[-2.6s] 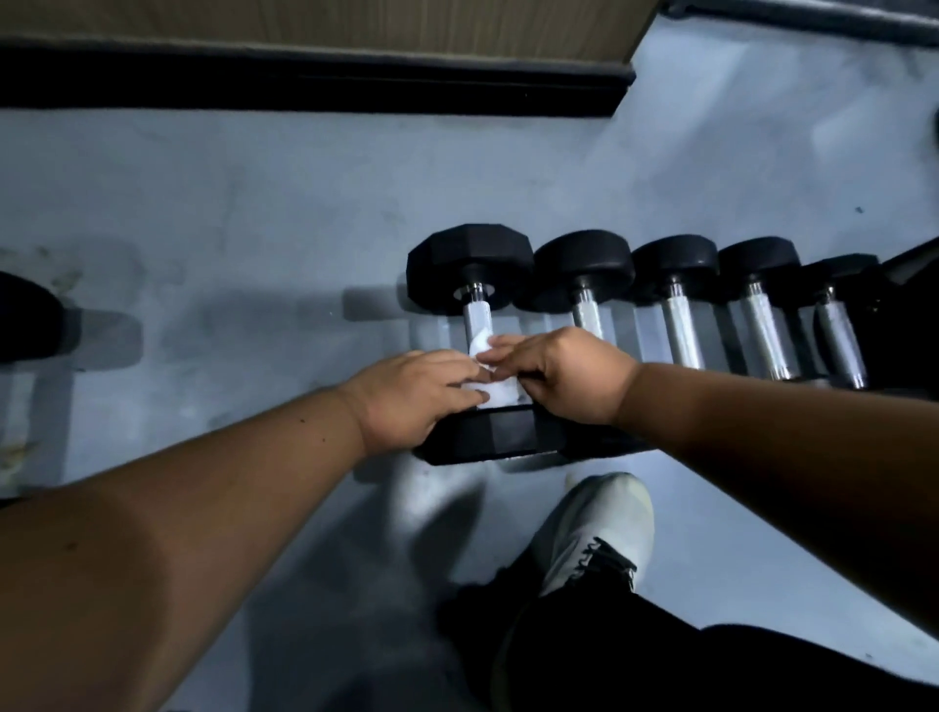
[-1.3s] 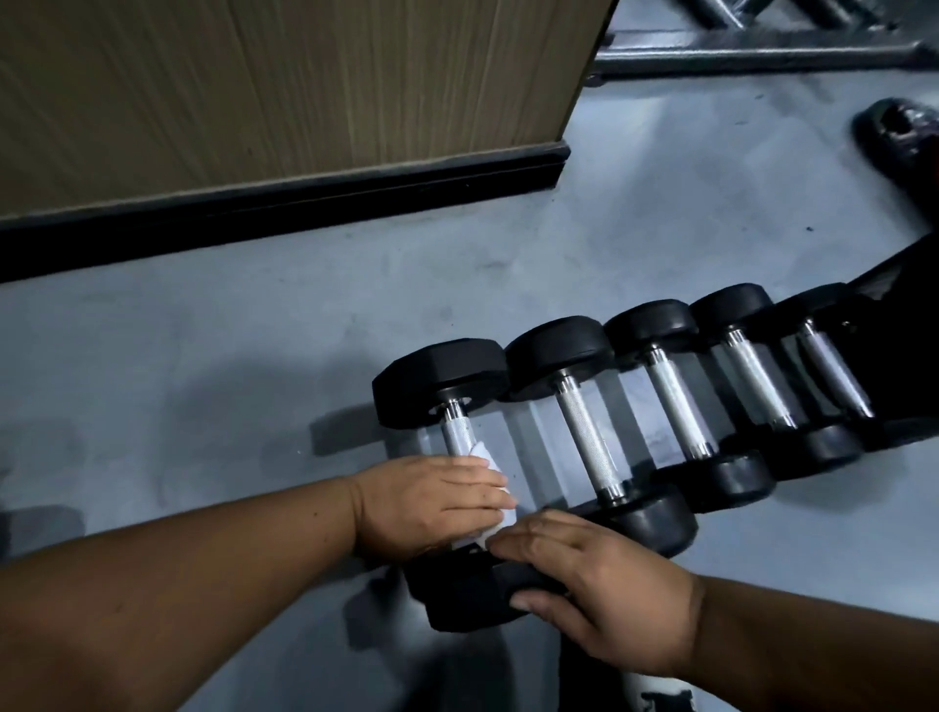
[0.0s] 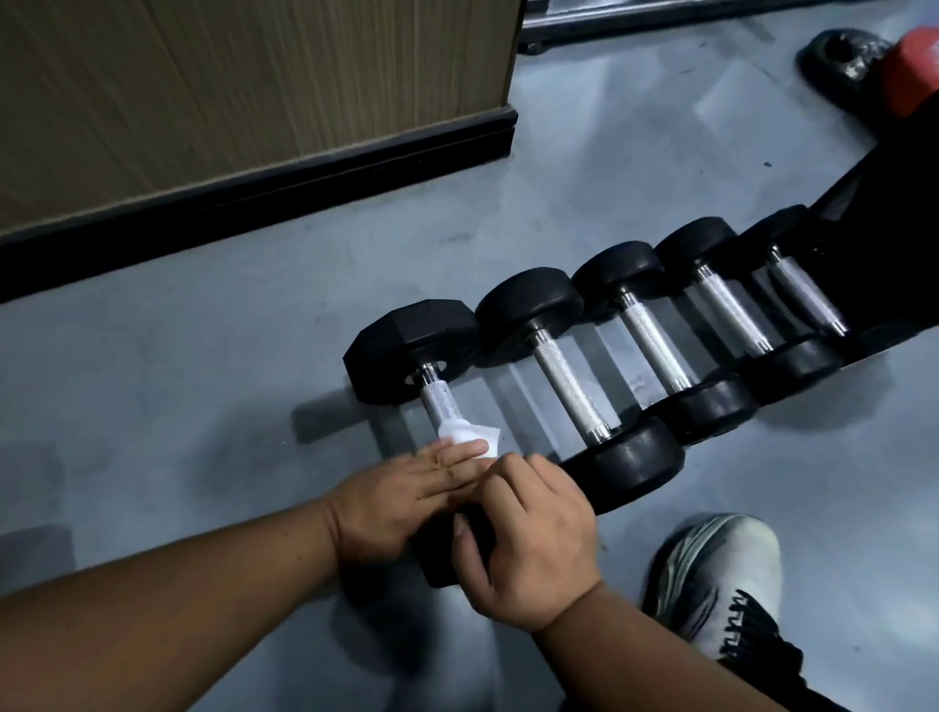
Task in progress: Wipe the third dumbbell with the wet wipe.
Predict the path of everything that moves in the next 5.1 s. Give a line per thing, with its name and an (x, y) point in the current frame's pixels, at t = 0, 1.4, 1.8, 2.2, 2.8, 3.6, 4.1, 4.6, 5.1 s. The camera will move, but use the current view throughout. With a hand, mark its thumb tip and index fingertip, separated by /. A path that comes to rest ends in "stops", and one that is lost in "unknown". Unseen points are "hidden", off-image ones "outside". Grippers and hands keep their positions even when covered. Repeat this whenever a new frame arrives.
white wet wipe: (469, 440) (442, 398) (441, 396) (444, 398) (455, 417) (440, 398) (420, 402) (414, 411) (434, 461)
black dumbbell with faceted heads: (452, 426) (452, 426) (452, 426) (452, 426) (452, 426) (445, 438) (427, 447) (421, 456) (419, 444)
left hand: (444, 494)/(489, 460) (416, 448)/(466, 417) (418, 446)/(466, 417) (409, 446)/(464, 415) (443, 467)/(482, 439) (395, 425)/(449, 398) (383, 427)/(433, 404) (389, 470)/(440, 438) (425, 540)/(474, 532)
right hand: (466, 503)/(489, 509) (466, 510)/(487, 512) (463, 509)/(486, 512) (461, 510)/(483, 512) (455, 512)/(479, 515) (450, 513)/(469, 520) (407, 535)/(432, 551) (388, 545)/(409, 558) (407, 532)/(442, 526)

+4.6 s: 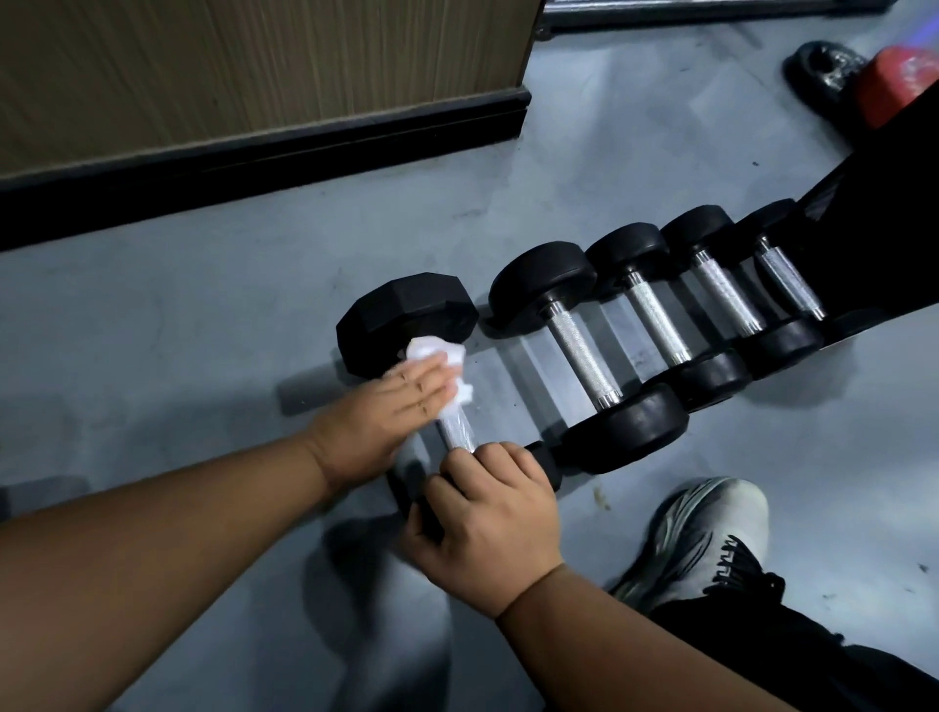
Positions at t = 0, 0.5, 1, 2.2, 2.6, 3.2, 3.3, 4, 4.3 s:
white wet wipe: (440, 370) (465, 413) (464, 406) (439, 367) (438, 369) (450, 394) (467, 418) (437, 420) (412, 391)
black dumbbell with faceted heads: (448, 411) (445, 401) (443, 400) (444, 404) (441, 404) (438, 401) (437, 401) (412, 412) (409, 420)
left hand: (415, 425)/(464, 396) (456, 486)/(505, 476) (425, 418)/(468, 397) (409, 387)/(449, 372) (410, 385)/(445, 374) (434, 434)/(466, 416) (447, 458)/(474, 437) (410, 468)/(458, 444) (380, 431)/(436, 399)
right hand: (426, 486)/(445, 499) (444, 475)/(474, 472) (463, 469)/(481, 473) (470, 468)/(479, 480) (464, 469)/(476, 483) (455, 469)/(468, 486) (453, 470)/(466, 487) (399, 494)/(417, 512) (383, 502)/(404, 523)

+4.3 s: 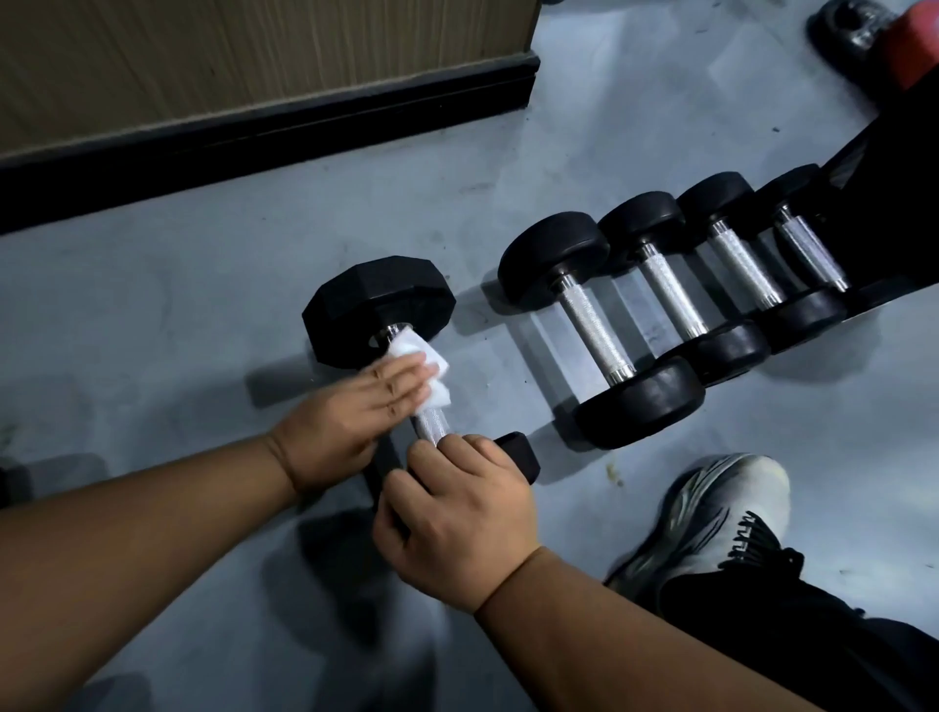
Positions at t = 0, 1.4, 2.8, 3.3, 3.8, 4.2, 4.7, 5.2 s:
white wet wipe: (421, 367) (415, 351) (413, 354) (409, 354) (438, 401) (435, 393) (436, 405) (426, 368)
left hand: (389, 408)/(446, 375) (380, 369)/(428, 355) (365, 383)/(430, 365) (380, 414)/(437, 390) (398, 450)/(448, 438) (426, 437)/(450, 419) (445, 407)/(455, 395) (429, 384)/(437, 372)
right hand: (394, 476)/(415, 496) (431, 468)/(449, 468) stops

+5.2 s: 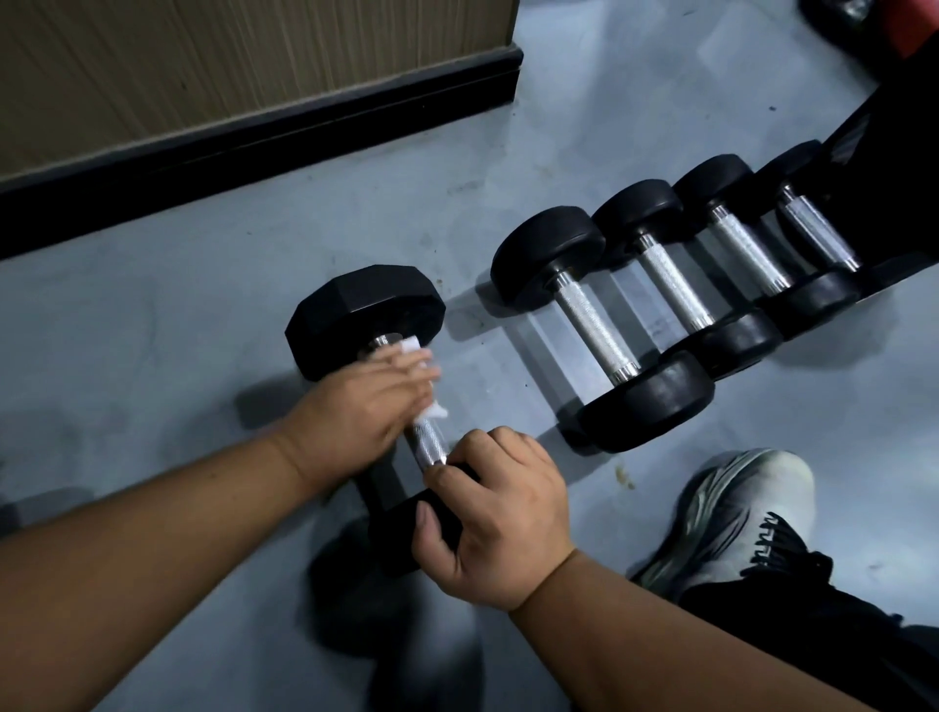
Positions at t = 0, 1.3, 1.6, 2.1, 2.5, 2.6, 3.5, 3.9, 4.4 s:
white wet wipe: (420, 379) (412, 414) (381, 406) (396, 428) (395, 426) (392, 420) (375, 390) (373, 390) (392, 420)
black dumbbell with faceted heads: (411, 408) (387, 420) (369, 435) (361, 430) (359, 431) (359, 427) (372, 428) (369, 429) (364, 426)
left hand: (424, 396)/(432, 382) (404, 462)/(428, 443) (372, 426)/(391, 408) (383, 465)/(406, 443) (388, 464)/(412, 448) (384, 460)/(406, 444) (368, 412)/(384, 397) (365, 417)/(384, 400) (384, 460)/(407, 439)
right hand: (427, 487)/(445, 485) (371, 509)/(396, 517) (329, 529)/(356, 544) (346, 531)/(369, 529) (357, 518)/(388, 529) (357, 519)/(388, 531) (367, 515)/(396, 527) (367, 515)/(392, 526) (365, 514)/(388, 524)

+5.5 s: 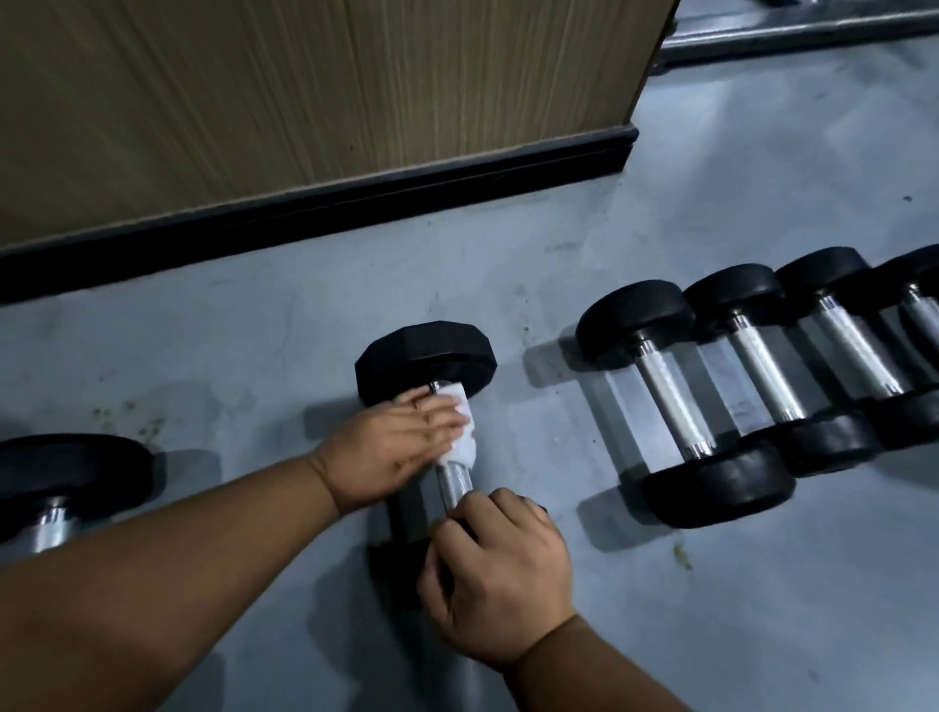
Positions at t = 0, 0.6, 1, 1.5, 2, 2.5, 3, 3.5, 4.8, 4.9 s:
white wet wipe: (456, 423) (468, 460) (468, 458) (456, 439) (448, 423) (448, 434) (440, 438) (434, 477) (417, 433) (421, 439)
black dumbbell with faceted heads: (450, 458) (443, 453) (446, 452) (444, 456) (441, 458) (440, 462) (429, 462) (411, 463) stops
left hand: (444, 442)/(462, 429) (450, 493)/(474, 479) (450, 495)/(473, 484) (439, 454)/(460, 443) (436, 447)/(454, 433) (438, 460)/(453, 447) (428, 480)/(450, 467) (417, 495)/(437, 482) (429, 488)/(447, 475) (423, 491)/(446, 475)
right hand: (437, 530)/(458, 549) (437, 531)/(455, 546) (436, 531)/(455, 544) (430, 531)/(447, 543) (423, 531)/(436, 552) (411, 532)/(426, 555) (385, 535)/(404, 561) (360, 547)/(374, 569) (379, 551)/(403, 557) (382, 550)/(404, 556)

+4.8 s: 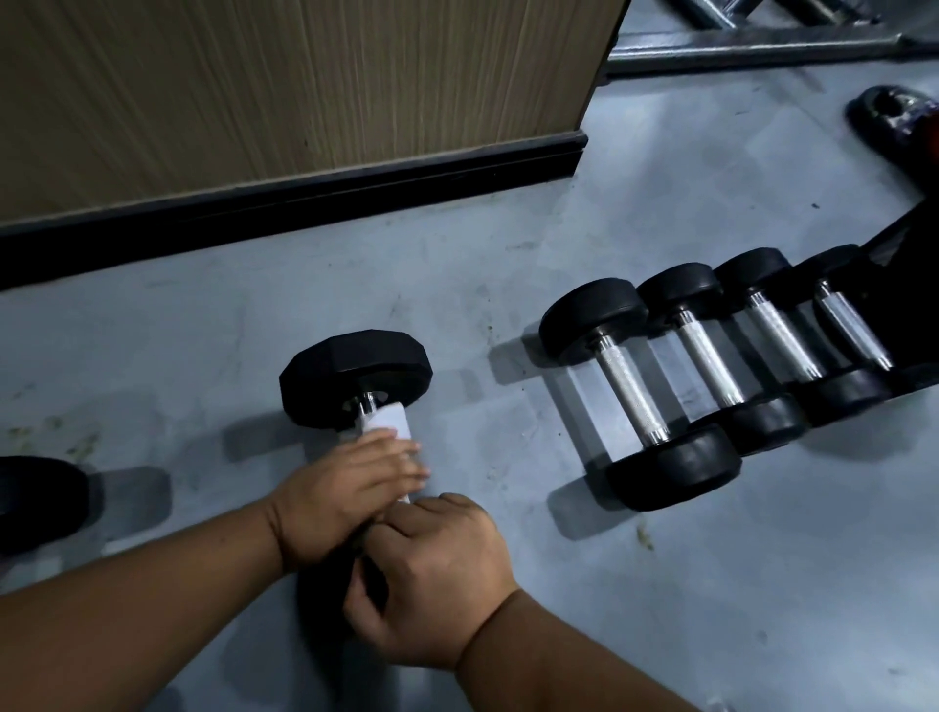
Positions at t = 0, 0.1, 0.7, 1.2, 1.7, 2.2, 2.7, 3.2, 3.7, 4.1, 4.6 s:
white wet wipe: (389, 435) (393, 441) (404, 454) (409, 468) (406, 467) (385, 429) (377, 428) (380, 434) (396, 452) (390, 441) (391, 431)
left hand: (405, 490)/(422, 475) (400, 492)/(420, 476) (410, 484)/(421, 470) (404, 500)/(420, 486) (387, 472)/(401, 453) (377, 469)/(402, 434) (383, 475)/(408, 450) (403, 485)/(416, 460) (388, 469)/(409, 446) (385, 456)/(404, 441) (389, 447)/(402, 432)

